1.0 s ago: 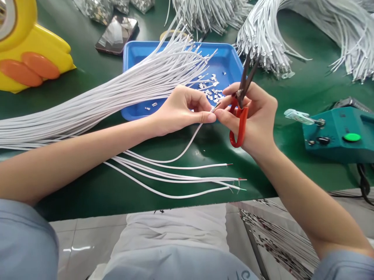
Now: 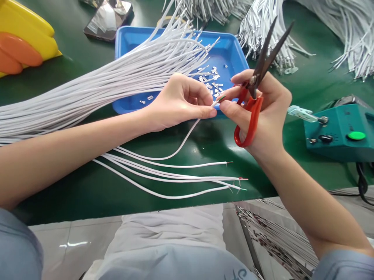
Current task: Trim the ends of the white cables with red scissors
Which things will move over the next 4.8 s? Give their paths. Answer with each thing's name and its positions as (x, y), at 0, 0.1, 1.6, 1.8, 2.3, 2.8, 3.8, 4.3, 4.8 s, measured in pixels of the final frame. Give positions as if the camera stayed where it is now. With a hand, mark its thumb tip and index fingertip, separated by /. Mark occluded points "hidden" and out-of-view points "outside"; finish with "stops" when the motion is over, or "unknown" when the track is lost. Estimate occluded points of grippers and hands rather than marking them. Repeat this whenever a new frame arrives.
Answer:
red-handled scissors: (252, 89) (252, 90) (249, 92) (250, 92) (258, 90) (254, 91) (246, 89) (243, 87) (254, 85)
left hand: (229, 117)/(210, 112) (228, 117)/(211, 112) (232, 124)/(215, 118) (229, 122)/(214, 117) (232, 123)/(216, 114) (229, 122)/(213, 114) (236, 116)/(208, 115) (229, 126)/(210, 118) (228, 107)/(215, 106)
right hand: (219, 102)/(231, 83) (218, 102)/(231, 84) (216, 104)/(228, 87) (215, 102)/(226, 86) (223, 100)/(236, 82) (218, 103)/(232, 84) (213, 107)/(223, 85) (210, 103)/(217, 88) (223, 98)/(229, 84)

